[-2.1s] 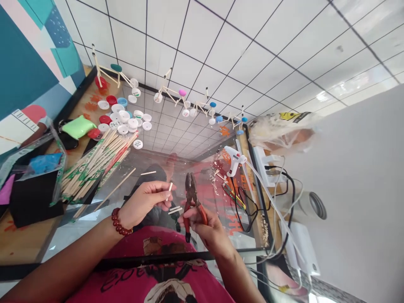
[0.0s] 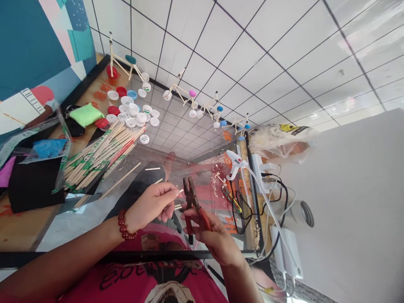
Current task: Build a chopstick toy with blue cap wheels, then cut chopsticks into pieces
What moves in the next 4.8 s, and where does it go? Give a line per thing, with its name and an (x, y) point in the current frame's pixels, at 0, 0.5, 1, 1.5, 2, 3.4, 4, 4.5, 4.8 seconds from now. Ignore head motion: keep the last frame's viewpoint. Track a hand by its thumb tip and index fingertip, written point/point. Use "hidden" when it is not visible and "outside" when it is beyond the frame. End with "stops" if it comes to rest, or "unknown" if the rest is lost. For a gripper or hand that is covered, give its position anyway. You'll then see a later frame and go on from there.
red-handled pliers: (193, 207) (190, 208) (189, 208) (190, 209) (189, 209) (189, 210) (191, 210) (216, 212) (217, 209)
left hand: (183, 190)/(179, 200) (185, 196)/(179, 206) (183, 197)/(177, 206) (183, 197)/(177, 206) (185, 196)/(177, 205) (181, 200)/(174, 215) (179, 195)/(172, 210) (185, 191)/(182, 194) (185, 194)/(183, 194)
right hand: (196, 239)/(187, 215) (196, 240)/(183, 220) (197, 239)/(182, 220) (198, 239)/(184, 224) (197, 237)/(184, 224) (195, 221)/(192, 216) (197, 233)/(189, 212) (210, 226)/(210, 211) (209, 225)/(211, 219)

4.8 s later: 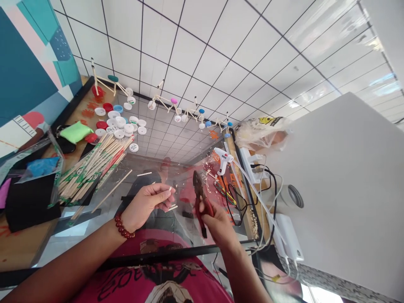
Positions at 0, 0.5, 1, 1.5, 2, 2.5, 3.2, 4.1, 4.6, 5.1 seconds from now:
yellow and black utility knife: (227, 194) (227, 194) (227, 194) (223, 191) (195, 199) (184, 202) (185, 204) (186, 207) (182, 209) (201, 189)
short chopstick piece with trimmed tip: (169, 191) (165, 188) (164, 187) (166, 188) (170, 194) (172, 201) (172, 203) (171, 204) (167, 208) (165, 194)
left hand: (173, 191)/(173, 193) (171, 189)/(170, 187) (172, 190)/(170, 187) (174, 189)/(173, 188) (175, 193)/(177, 198) (173, 200)/(176, 209) (175, 200)/(173, 215) (175, 203)/(169, 216) (167, 203)/(161, 215) (151, 214)/(156, 186)
right hand: (201, 219)/(203, 213) (195, 206)/(199, 201) (202, 203)/(204, 199) (222, 192)/(221, 191) (191, 204)/(187, 190) (183, 210)/(180, 206) (183, 211)/(184, 215) (183, 213)/(188, 220) (178, 212)/(180, 222) (190, 200)/(194, 195)

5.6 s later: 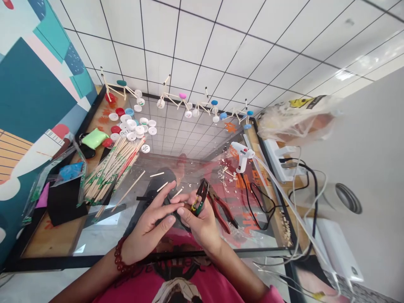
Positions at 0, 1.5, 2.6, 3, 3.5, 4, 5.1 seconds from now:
yellow and black utility knife: (199, 200) (197, 203) (231, 198) (237, 201) stops
left hand: (172, 217)/(184, 202) (173, 221)/(188, 206) (147, 182)/(159, 171) (146, 186)/(147, 164) (165, 205)/(177, 183) (167, 212)/(192, 200) (142, 153)/(145, 129)
right hand: (180, 208)/(191, 205) (173, 215)/(189, 207) (225, 198)/(227, 192) (231, 200)/(232, 197) (196, 205)/(202, 188) (178, 203)/(177, 199) (180, 205)/(174, 203)

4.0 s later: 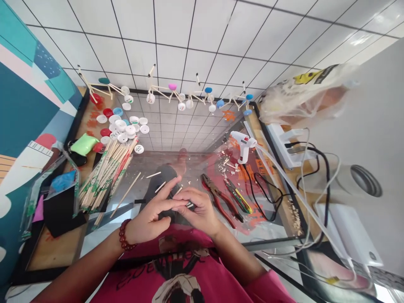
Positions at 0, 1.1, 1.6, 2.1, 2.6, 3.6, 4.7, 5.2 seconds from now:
short chopstick piece with trimmed tip: (178, 191) (178, 191) (178, 191) (178, 191) (178, 191) (178, 191) (154, 182) (170, 191)
short chopstick piece: (189, 205) (189, 205) (189, 205) (189, 205) (189, 205) (189, 205) (174, 197) (173, 191)
left hand: (166, 215)/(189, 201) (135, 156)/(133, 130) (150, 169)/(149, 147) (151, 179)/(152, 160) (154, 183)/(154, 167) (153, 186)/(158, 170) (158, 185)/(155, 170) (171, 195)/(167, 176)
right hand: (174, 206)/(173, 201) (178, 206)/(171, 205) (179, 208)/(170, 209) (191, 194)/(185, 192) (192, 189)/(186, 186) (190, 206)/(188, 208) (178, 194)/(175, 197) (171, 191)/(172, 192)

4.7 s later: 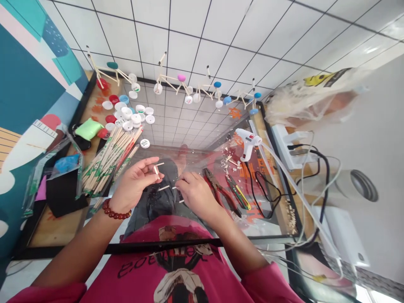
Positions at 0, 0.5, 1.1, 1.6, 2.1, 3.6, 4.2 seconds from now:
short chopstick piece with trimmed tip: (157, 172) (172, 182) (173, 183) (175, 188) (184, 194) stops
short chopstick piece: (175, 188) (176, 181) (174, 183) (177, 187) (189, 193) (185, 197) (185, 198)
left hand: (162, 174)/(159, 160) (174, 185)/(170, 166) (176, 189)/(172, 168) (176, 190)/(171, 168) (160, 179)/(159, 162) (172, 195)/(183, 183) (175, 200)/(185, 183)
right hand: (180, 185)/(176, 189) (174, 181)/(175, 182) (174, 182)/(173, 180) (178, 185)/(178, 185) (199, 196)/(194, 190) (195, 199)/(189, 198) (193, 199)/(188, 193)

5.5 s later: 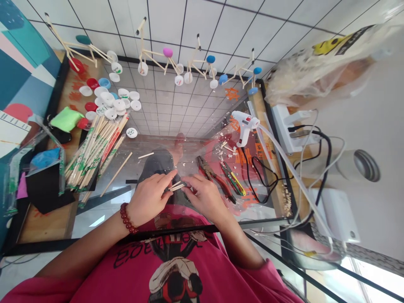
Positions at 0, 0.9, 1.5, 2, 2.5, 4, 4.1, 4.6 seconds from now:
left hand: (167, 191)/(177, 174) (166, 197)/(175, 172) (162, 196)/(172, 171) (127, 177)/(129, 154) (146, 172)/(141, 166) (136, 161)/(147, 145) (134, 162)/(146, 146) (135, 168)/(145, 148)
right hand: (185, 188)/(180, 182) (186, 188)/(183, 184) (186, 187)/(182, 184) (183, 190)/(182, 185) (182, 192)/(182, 194) stops

